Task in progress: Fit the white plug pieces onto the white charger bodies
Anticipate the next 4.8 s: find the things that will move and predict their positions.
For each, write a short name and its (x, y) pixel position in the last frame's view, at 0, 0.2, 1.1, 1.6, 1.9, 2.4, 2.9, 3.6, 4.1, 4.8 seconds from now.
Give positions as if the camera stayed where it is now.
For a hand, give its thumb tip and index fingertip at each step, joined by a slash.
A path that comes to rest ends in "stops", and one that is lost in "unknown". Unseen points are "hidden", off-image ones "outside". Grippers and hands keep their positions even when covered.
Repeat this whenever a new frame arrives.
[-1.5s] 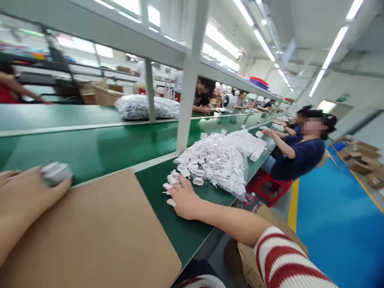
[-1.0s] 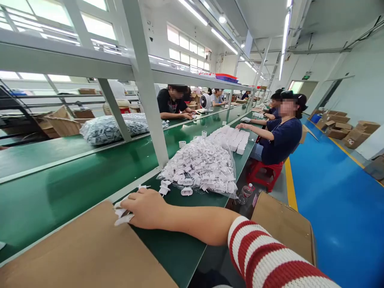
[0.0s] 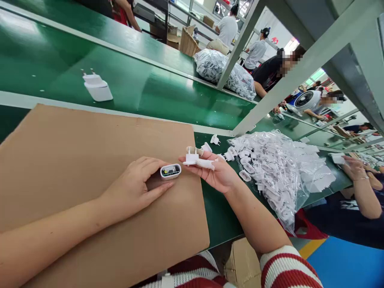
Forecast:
white charger body: (170, 171) (164, 173) (102, 188) (84, 192) hidden (175, 145) (134, 130) hidden hidden hidden
white two-pin plug piece: (191, 158) (164, 159) (93, 188) hidden (101, 197) (170, 134) (139, 120) (50, 81) stops
white charger body: hidden hidden (226, 122) (226, 122) (226, 122) (226, 122) (226, 122) (212, 127) (186, 175) (182, 174)
white two-pin plug piece: hidden hidden hidden hidden hidden hidden (228, 152) (249, 146) (191, 171) (186, 171)
left hand: (172, 181)/(172, 170) (171, 182)/(175, 173) (172, 181)/(174, 176) (172, 180)/(172, 177) (173, 181)/(171, 177) (172, 143)/(163, 133) (195, 131)/(193, 114) (207, 130)/(204, 124) (191, 177)/(186, 173) (190, 177)/(185, 175)
right hand: (195, 161)/(189, 151) (189, 165)/(194, 156) (175, 175)/(170, 174) (178, 173)/(171, 176) (181, 175)/(175, 178) (205, 159)/(196, 150) (207, 150)/(201, 142) (221, 146)/(220, 136) (193, 167)/(188, 165) (191, 170)/(188, 167)

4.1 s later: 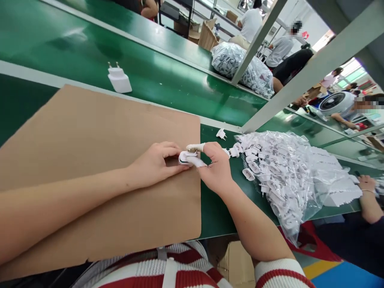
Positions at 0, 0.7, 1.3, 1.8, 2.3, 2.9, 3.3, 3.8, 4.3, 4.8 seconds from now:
white charger body: (184, 159) (180, 158) (178, 93) (169, 88) (157, 85) (142, 82) (133, 77) (124, 69) stops
white two-pin plug piece: (188, 156) (185, 156) (180, 82) (170, 77) (157, 73) (141, 70) (128, 61) (116, 54) stops
white charger body: (243, 113) (243, 113) (243, 113) (243, 113) (243, 113) (243, 113) (243, 113) (243, 113) (177, 142) (161, 160)
white two-pin plug piece: hidden hidden (218, 140) (213, 139) (206, 140) (206, 141) (206, 146) (191, 159) (194, 152) (183, 158)
left hand: (190, 165)/(187, 161) (190, 165)/(186, 162) (178, 100)/(175, 96) (171, 93)/(164, 79) (158, 89)/(154, 88) (143, 79)/(138, 77) (140, 72)/(129, 75) (202, 110)/(201, 95) (169, 145)/(172, 136) (171, 169)/(175, 145)
right hand: (193, 155)/(188, 152) (191, 158)/(189, 155) (220, 147)/(218, 137) (219, 144)/(213, 134) (213, 146)/(206, 137) (214, 147)/(207, 137) (211, 151)/(203, 138) (196, 164)/(187, 156) (196, 155)/(194, 144) (177, 164)/(184, 145)

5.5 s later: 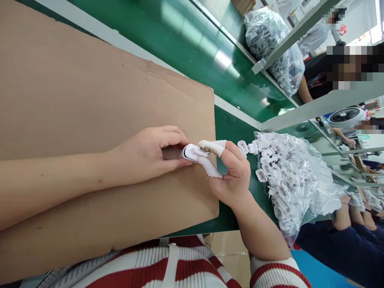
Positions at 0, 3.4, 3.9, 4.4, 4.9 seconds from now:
white charger body: hidden (235, 94) (224, 96) (197, 142) (194, 144)
white two-pin plug piece: hidden (229, 150) (229, 148) (222, 146) (198, 138)
left hand: (192, 159)/(192, 154) (229, 86)/(231, 67) (228, 106)/(227, 97) (204, 156)/(200, 124) (202, 153)/(196, 144)

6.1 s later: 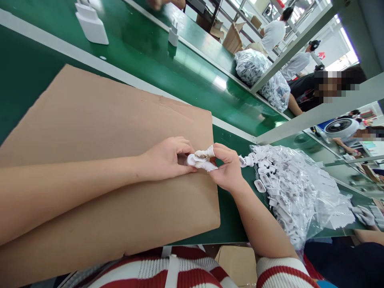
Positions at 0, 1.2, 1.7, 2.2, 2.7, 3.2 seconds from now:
white charger body: (190, 162) (175, 76) (190, 105) (218, 160) (224, 169) (216, 158)
white two-pin plug piece: (194, 159) (174, 72) (183, 112) (194, 166) (196, 182) (196, 164)
left hand: (199, 166)/(193, 164) (180, 80)/(175, 74) (206, 137)/(217, 129) (203, 168)/(232, 144) (208, 178)/(238, 154) (207, 160)/(222, 148)
right hand: (199, 160)/(210, 168) (200, 166)/(193, 156) (216, 161)/(215, 142) (223, 171)/(220, 146) (226, 185)/(226, 154) (224, 166)/(218, 149)

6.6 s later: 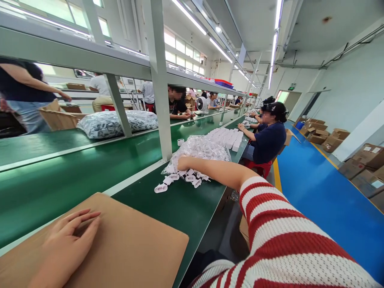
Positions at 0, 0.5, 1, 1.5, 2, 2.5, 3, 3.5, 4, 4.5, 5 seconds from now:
white two-pin plug piece: hidden hidden (156, 189) (129, 200) (116, 215) (113, 216) (114, 220) (116, 223) (112, 234) (117, 227) (126, 227)
left hand: (95, 214)/(99, 217) (100, 216)/(102, 214) (106, 215)/(107, 210) (114, 217)/(112, 208) (116, 218)/(119, 214) (101, 225)/(115, 216) (107, 226)/(119, 218) (114, 222)/(120, 234) (106, 217)/(107, 250) (111, 218)/(110, 242) (105, 184)/(95, 183)

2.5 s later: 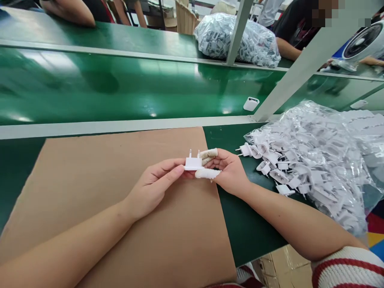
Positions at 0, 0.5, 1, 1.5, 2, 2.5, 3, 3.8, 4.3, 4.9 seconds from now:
white charger body: (251, 104) (251, 104) (251, 104) (251, 104) (251, 104) (251, 104) (193, 100) (184, 180) (186, 178) (182, 179)
white two-pin plug piece: (193, 163) (193, 170) (193, 176) (186, 188) (192, 180) (196, 175) (208, 158) (184, 187) (181, 183) (182, 182)
left hand: (182, 167)/(193, 161) (186, 173)/(196, 168) (192, 175)/(192, 189) (189, 167)/(178, 196) (192, 169)/(182, 185) (199, 119)/(192, 111) (201, 104)/(194, 89) (192, 194)/(193, 186) (191, 192)/(187, 188) (193, 192)/(187, 190)
right hand: (192, 181)/(198, 158) (190, 188)/(195, 164) (190, 195)/(195, 173) (183, 207)/(196, 188) (184, 195)/(189, 169) (205, 180)/(200, 178) (208, 166)/(205, 156) (199, 185)/(189, 187) (193, 181)/(186, 185) (194, 183)/(193, 186)

